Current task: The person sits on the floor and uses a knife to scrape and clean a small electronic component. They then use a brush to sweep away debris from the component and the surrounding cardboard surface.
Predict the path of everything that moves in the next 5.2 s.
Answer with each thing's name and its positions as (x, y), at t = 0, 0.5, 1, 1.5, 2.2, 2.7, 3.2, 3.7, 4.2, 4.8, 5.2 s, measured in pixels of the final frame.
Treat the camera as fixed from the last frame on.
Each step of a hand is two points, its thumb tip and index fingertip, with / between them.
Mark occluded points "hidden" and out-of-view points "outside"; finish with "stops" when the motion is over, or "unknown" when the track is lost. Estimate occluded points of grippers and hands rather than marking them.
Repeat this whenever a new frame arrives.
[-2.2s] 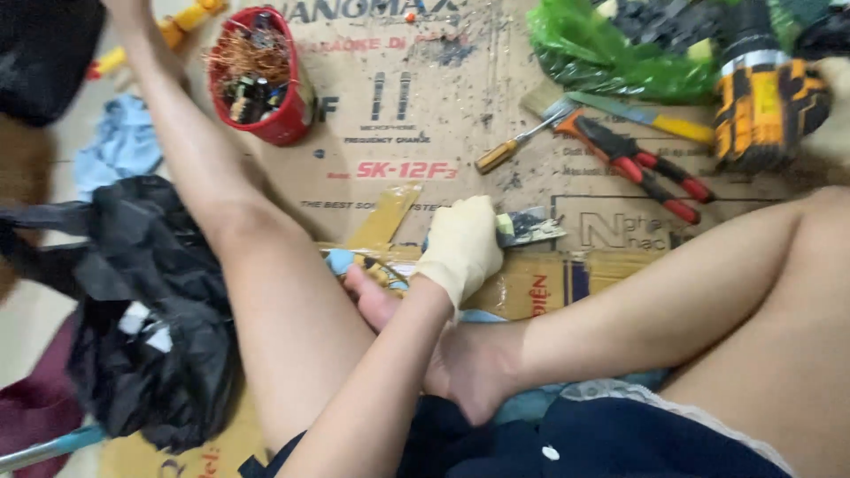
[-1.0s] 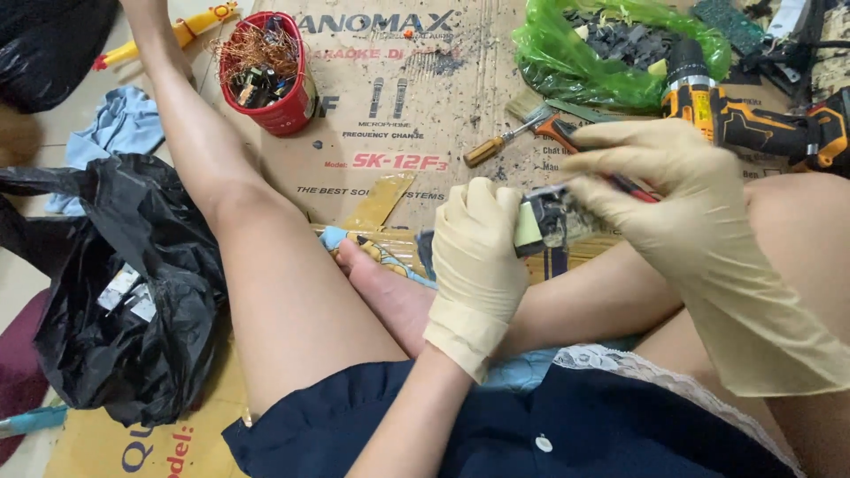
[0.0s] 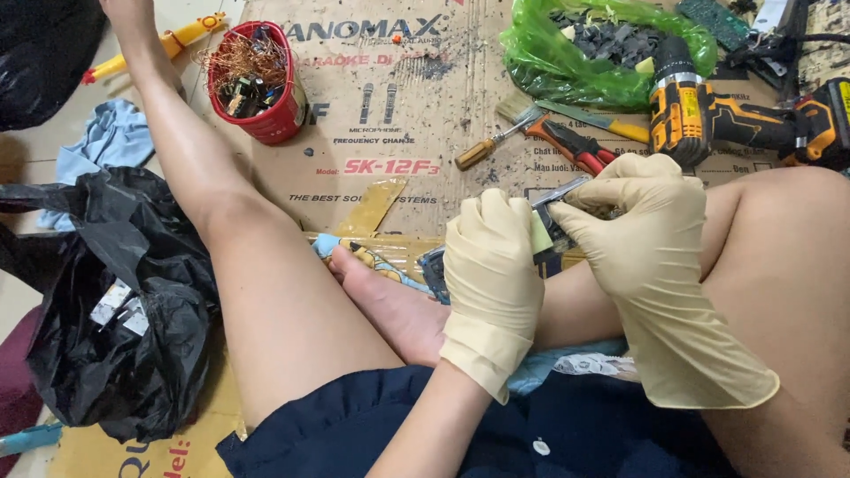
circuit board with yellow transformer: (538, 231) (507, 217) (484, 216) (491, 222) stops
left hand: (516, 239)/(515, 214) (489, 235)/(481, 212) (499, 236)/(470, 197) (528, 242)/(529, 235) (531, 253)/(534, 244) (525, 265)/(527, 274) (515, 253)/(520, 256) (542, 203)/(542, 211) (593, 75)/(593, 73) (451, 179)/(455, 179) (395, 220)/(400, 219)
right hand: (558, 213)/(565, 196) (555, 205)/(567, 183) (563, 211)/(556, 200) (536, 250)/(541, 248) (533, 247)/(540, 252) (531, 263)/(536, 265) (529, 257)/(532, 267) (687, 179)/(687, 188) (691, 153)/(678, 147) (559, 167)/(557, 172) (290, 166)/(304, 171)

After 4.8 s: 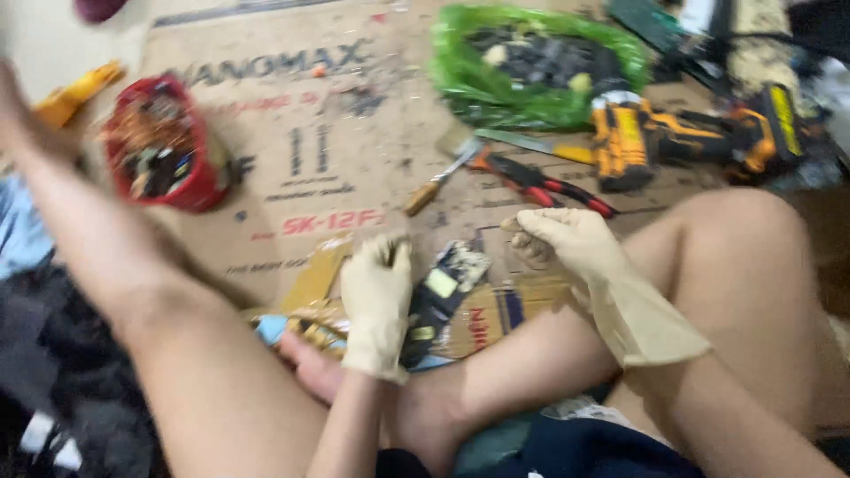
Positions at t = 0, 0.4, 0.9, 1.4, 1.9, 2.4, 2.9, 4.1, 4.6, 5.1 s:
circuit board with yellow transformer: (438, 289) (438, 289) (438, 289) (438, 289) (434, 306) (463, 297) (466, 304) (436, 302) stops
amber-handled screwdriver: (438, 182) (438, 182) (438, 182) (438, 182) (438, 182) (438, 182) (438, 182) (438, 182) (438, 182) (431, 218)
left hand: (402, 244)/(406, 241) (349, 288)/(355, 282) (277, 329)/(278, 310) (350, 291)/(357, 283) (454, 345)/(406, 315) (428, 306)/(429, 264) (435, 300)/(432, 280) (427, 337)/(422, 292) (437, 340)/(411, 288) (448, 328)/(411, 299)
right hand: (514, 219)/(513, 221) (214, 259)/(234, 260) outside (321, 270)/(330, 258) (500, 250)/(505, 250) (527, 216)/(501, 229) (490, 238)/(488, 265) (481, 243)/(487, 248) (480, 200)/(480, 200) (436, 227)/(432, 217)

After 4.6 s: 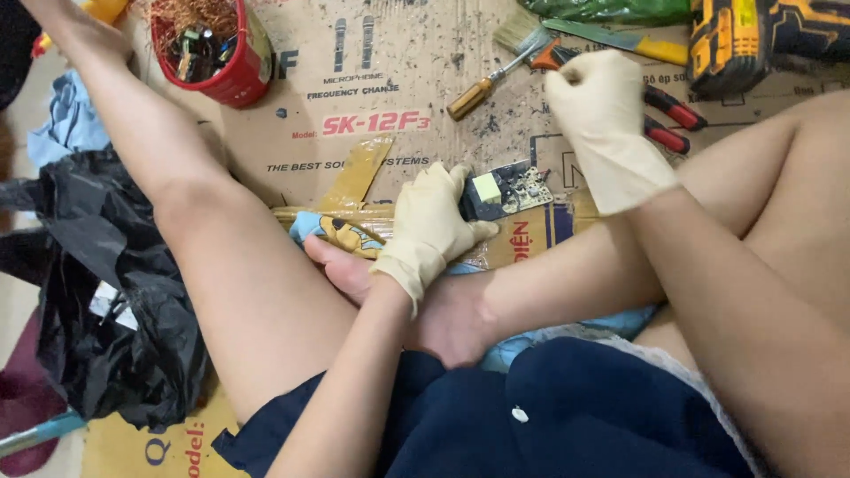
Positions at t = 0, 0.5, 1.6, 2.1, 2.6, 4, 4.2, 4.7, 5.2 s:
circuit board with yellow transformer: (491, 191) (485, 194) (480, 197) (477, 197) (472, 202) (466, 200) (470, 200) (476, 193) (479, 195)
amber-handled screwdriver: (486, 85) (497, 97) (527, 191) (551, 174) (567, 182) (527, 136) (540, 142) (532, 139) (502, 152)
left hand: (489, 228)/(467, 172) (503, 216)/(466, 184) (512, 225)/(463, 191) (516, 221)/(459, 197) (514, 217)/(455, 194) (500, 224)/(449, 192) (501, 224)/(449, 193) (507, 222)/(454, 191) (510, 222)/(459, 188)
right hand: (558, 76)/(557, 77) (503, 100)/(500, 87) (529, 212)/(546, 196) (553, 196)/(562, 176) (576, 191)/(584, 174) (524, 127)/(553, 118) (546, 131)/(565, 139) (532, 149)/(519, 107) (512, 157)/(508, 155)

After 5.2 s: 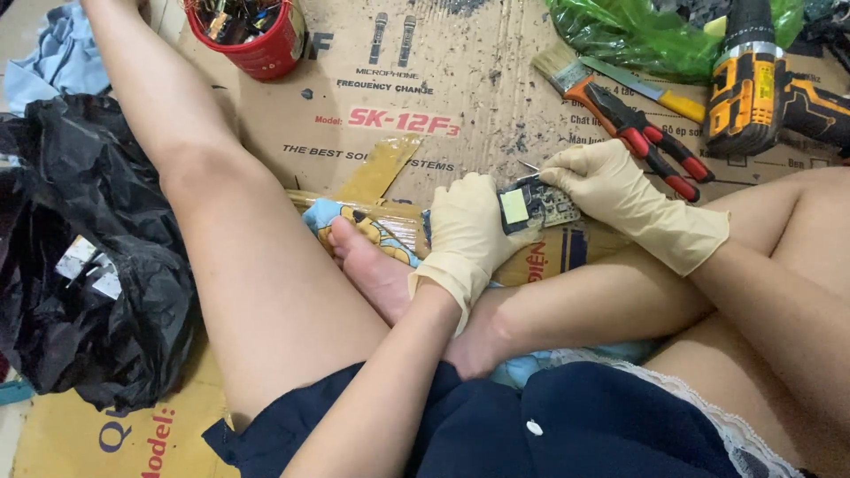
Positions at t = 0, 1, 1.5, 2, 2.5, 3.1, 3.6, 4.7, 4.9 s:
circuit board with yellow transformer: (517, 207) (508, 204) (504, 210) (498, 224) (489, 201) (503, 193) (601, 222) stops
amber-handled screwdriver: (538, 171) hidden hidden (581, 194) stops
yellow-handled knife: (648, 90) (648, 90) (648, 90) (648, 90) (648, 90) (648, 90) (648, 90) (666, 96) (654, 98)
small silver metal plate: hidden (528, 143) (547, 138) (549, 146) (551, 156) (594, 150) (607, 147) (513, 162) (515, 157)
left hand: (534, 239)/(491, 198) (537, 238)/(499, 192) (533, 228)/(491, 186) (518, 251)/(481, 195) (509, 220)/(471, 183) (516, 205)/(467, 120) (611, 160)/(593, 149) (515, 155)/(513, 136) (515, 149)/(522, 160)
right hand: (546, 178)/(543, 175) (546, 136)/(544, 155) (564, 131)/(565, 138) (577, 171)/(542, 159) (576, 156)/(578, 154) (605, 144)/(579, 139) (621, 150)/(618, 136) (695, 105)/(695, 113) (681, 107)/(689, 110)

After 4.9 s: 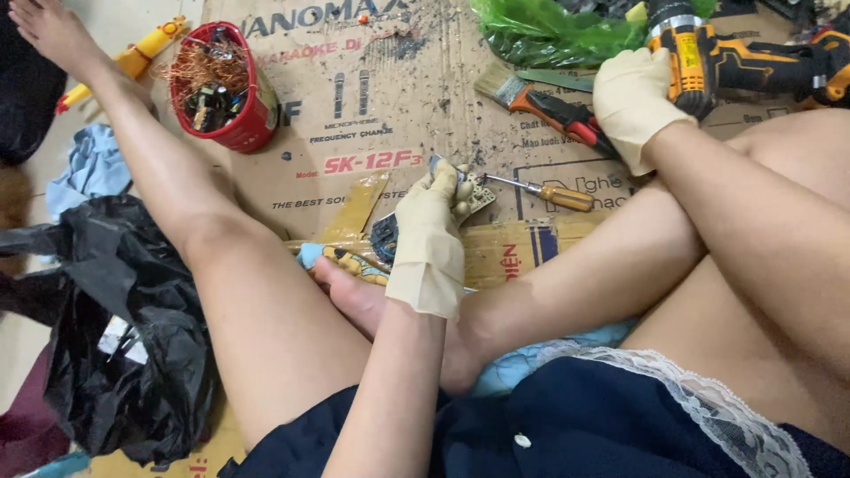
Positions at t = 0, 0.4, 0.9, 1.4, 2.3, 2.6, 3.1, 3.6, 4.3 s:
yellow-handled knife: (584, 82) (582, 82) (545, 34) (463, 180) (463, 177) (455, 182) (447, 168) (457, 145) (598, 37)
small silver metal plate: (445, 170) (452, 185) (461, 152) (440, 140) (446, 141) (443, 148) (443, 156) (451, 161) (445, 125)
left hand: (442, 163)/(453, 171) (454, 189)/(458, 188) (448, 145)/(468, 158) (418, 146)/(437, 153) (384, 180)/(400, 183) (381, 180)/(399, 183) (408, 153)/(432, 156) (421, 145)/(448, 148) (455, 144)/(447, 145)
right hand: (612, 85)/(623, 84) (593, 91)/(610, 85) (541, 46)/(517, 65) (478, 196)/(453, 116) (478, 188)/(458, 115) (471, 194)/(452, 117) (460, 185)/(445, 130) (470, 161)/(462, 127) outside

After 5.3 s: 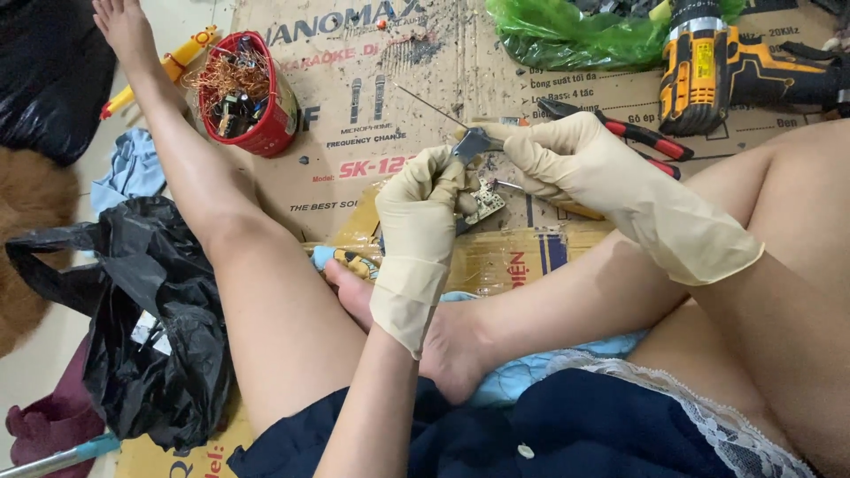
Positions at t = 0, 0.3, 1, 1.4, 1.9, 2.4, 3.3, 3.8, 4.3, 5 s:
yellow-handled knife: (471, 130) (469, 129) (593, 69) (546, 105) (531, 114) (527, 109) (489, 152) (482, 158) (475, 158) (471, 158)
small silver metal plate: (470, 146) (463, 145) (478, 137) (470, 153) (467, 157) (489, 173) (471, 139) (473, 158) (476, 165) (469, 162)
left hand: (459, 161)/(460, 178) (450, 162)/(458, 173) (462, 169)/(464, 133) (463, 165)/(459, 156) (458, 156)/(455, 169) (474, 168)/(488, 177) (466, 162)/(474, 165) (462, 175)/(475, 179) (478, 192)/(491, 198) (462, 178)/(472, 187)
right hand: (504, 136)/(483, 141) (498, 135)/(475, 138) (559, 22)/(527, 46) (506, 148)/(506, 151) (487, 133)/(491, 146) (498, 187)/(482, 147) (498, 157)/(482, 112) (490, 171)/(479, 138) (481, 173)/(479, 148) (489, 170)/(478, 141)

